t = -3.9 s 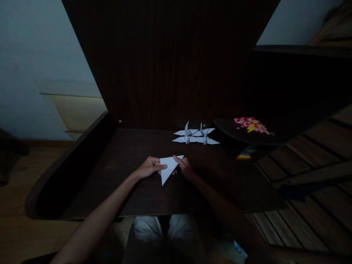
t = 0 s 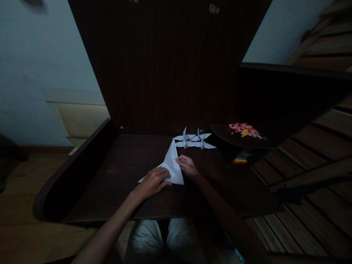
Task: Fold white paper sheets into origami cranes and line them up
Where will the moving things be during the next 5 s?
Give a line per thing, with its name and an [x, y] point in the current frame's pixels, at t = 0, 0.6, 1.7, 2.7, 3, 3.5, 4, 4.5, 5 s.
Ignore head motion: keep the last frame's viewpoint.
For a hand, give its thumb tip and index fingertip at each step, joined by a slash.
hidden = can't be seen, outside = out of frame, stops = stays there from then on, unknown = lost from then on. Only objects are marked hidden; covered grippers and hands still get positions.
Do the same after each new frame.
white origami paper sheet: [171, 166] [164, 167] [165, 166] [165, 164] [162, 167] [165, 147] [166, 155] [165, 160] [166, 160]
left hand: [171, 184]/[171, 180] [148, 157]/[146, 159] [152, 157]/[153, 152] [148, 155]/[147, 153] [147, 155]/[148, 153] [136, 148]/[142, 158] [151, 156]/[149, 153] [155, 161]/[152, 158] [157, 162]/[155, 161]
right hand: [176, 160]/[178, 162] [181, 162]/[183, 164] [180, 163]/[181, 163] [191, 159]/[191, 143] [185, 159]/[185, 153] [190, 148]/[193, 150] [186, 149]/[188, 148] [179, 160]/[178, 158] [178, 160]/[179, 158]

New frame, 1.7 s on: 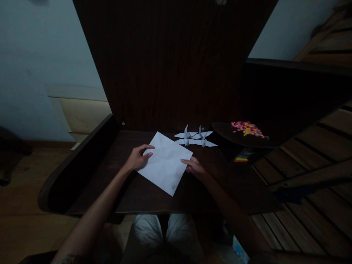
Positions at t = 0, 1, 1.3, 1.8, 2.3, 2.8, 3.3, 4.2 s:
white origami paper sheet: [166, 163] [166, 161] [163, 163] [166, 144] [167, 152] [166, 157] [167, 157] [168, 160]
left hand: [153, 154]/[154, 149] [149, 152]/[148, 149] [148, 152]/[149, 149] [138, 144]/[143, 154] [152, 153]/[151, 149] [156, 158]/[153, 155] [158, 159]/[156, 158] [161, 164]/[159, 158]
right hand: [181, 161]/[182, 160] [192, 156]/[192, 141] [185, 156]/[186, 150] [191, 145]/[194, 148] [188, 146]/[189, 146] [179, 157]/[179, 155] [179, 158]/[180, 155] [178, 160]/[179, 155]

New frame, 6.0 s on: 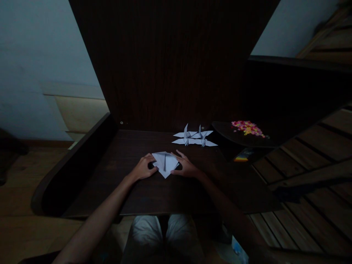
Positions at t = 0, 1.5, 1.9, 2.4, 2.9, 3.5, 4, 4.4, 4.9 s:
left hand: [157, 167]/[162, 163] [162, 166]/[160, 155] [159, 162]/[156, 158] [158, 158]/[157, 158] [162, 169]/[165, 164] [162, 172]/[164, 164] [164, 171]/[165, 164] [165, 172]/[169, 165] [162, 170]/[167, 166]
right hand: [171, 174]/[170, 154] [171, 165]/[168, 163] [167, 166]/[162, 163] [167, 168]/[160, 161] [174, 172]/[167, 161] [175, 169]/[171, 164] [173, 162]/[170, 163] [173, 161]/[172, 164] [176, 163]/[170, 162]

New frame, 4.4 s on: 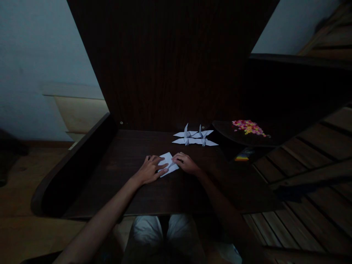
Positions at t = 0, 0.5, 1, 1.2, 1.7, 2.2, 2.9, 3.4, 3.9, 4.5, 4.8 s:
white origami paper sheet: [168, 164] [168, 163] [166, 164] [166, 162] [164, 156] [168, 166] [170, 168] [170, 169] [167, 159] stops
left hand: [166, 172]/[169, 165] [163, 170]/[167, 166] [166, 177]/[168, 165] [166, 172]/[168, 166] [156, 153]/[157, 156] [167, 166]/[167, 161] [166, 167]/[168, 160] [167, 171]/[170, 163] [163, 165]/[163, 152] [166, 169]/[167, 159] [169, 173]/[168, 161]
right hand: [173, 161]/[172, 164] [176, 163]/[170, 162] [173, 162]/[170, 163] [173, 161]/[170, 163] [173, 159]/[174, 147] [169, 163]/[169, 160] [170, 162]/[169, 160] [170, 163]/[170, 159] [177, 164]/[172, 154] [173, 162]/[176, 158] [172, 160]/[175, 152]

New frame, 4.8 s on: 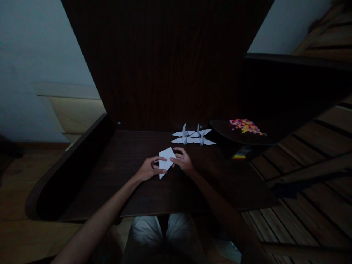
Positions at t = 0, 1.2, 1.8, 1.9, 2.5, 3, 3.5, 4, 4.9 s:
white origami paper sheet: [166, 161] [164, 171] [165, 169] [166, 169] [165, 166] [166, 166] [162, 167] [164, 161] [165, 167]
left hand: [167, 173]/[166, 161] [162, 163]/[164, 160] [162, 160]/[163, 156] [162, 160]/[163, 155] [163, 163]/[161, 153] [163, 162]/[163, 157] [161, 159]/[160, 157] [162, 160]/[159, 152] [163, 161]/[163, 158]
right hand: [170, 160]/[173, 151] [167, 165]/[165, 161] [170, 164]/[168, 158] [170, 166]/[168, 158] [170, 158]/[171, 155] [168, 162]/[168, 156] [170, 157]/[168, 154] [171, 162]/[171, 151] [168, 161]/[168, 160]

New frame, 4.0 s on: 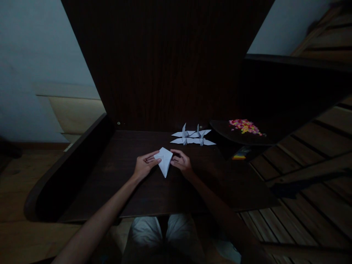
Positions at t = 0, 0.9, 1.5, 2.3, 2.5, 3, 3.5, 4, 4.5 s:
white origami paper sheet: [164, 161] [165, 167] [165, 168] [163, 169] [165, 170] stops
left hand: [162, 161]/[159, 152] [163, 161]/[163, 159] [163, 161]/[164, 158] [160, 160]/[161, 158] [158, 162]/[161, 159] [158, 164]/[161, 158] [161, 175]/[162, 168] [160, 175]/[161, 170] [161, 174]/[162, 158]
right hand: [171, 162]/[171, 151] [168, 161]/[168, 160] [168, 160]/[167, 160] [171, 164]/[169, 155] [172, 164]/[170, 156] [173, 158]/[172, 157] [173, 171]/[169, 166] [174, 175]/[169, 167] [173, 167]/[169, 164]

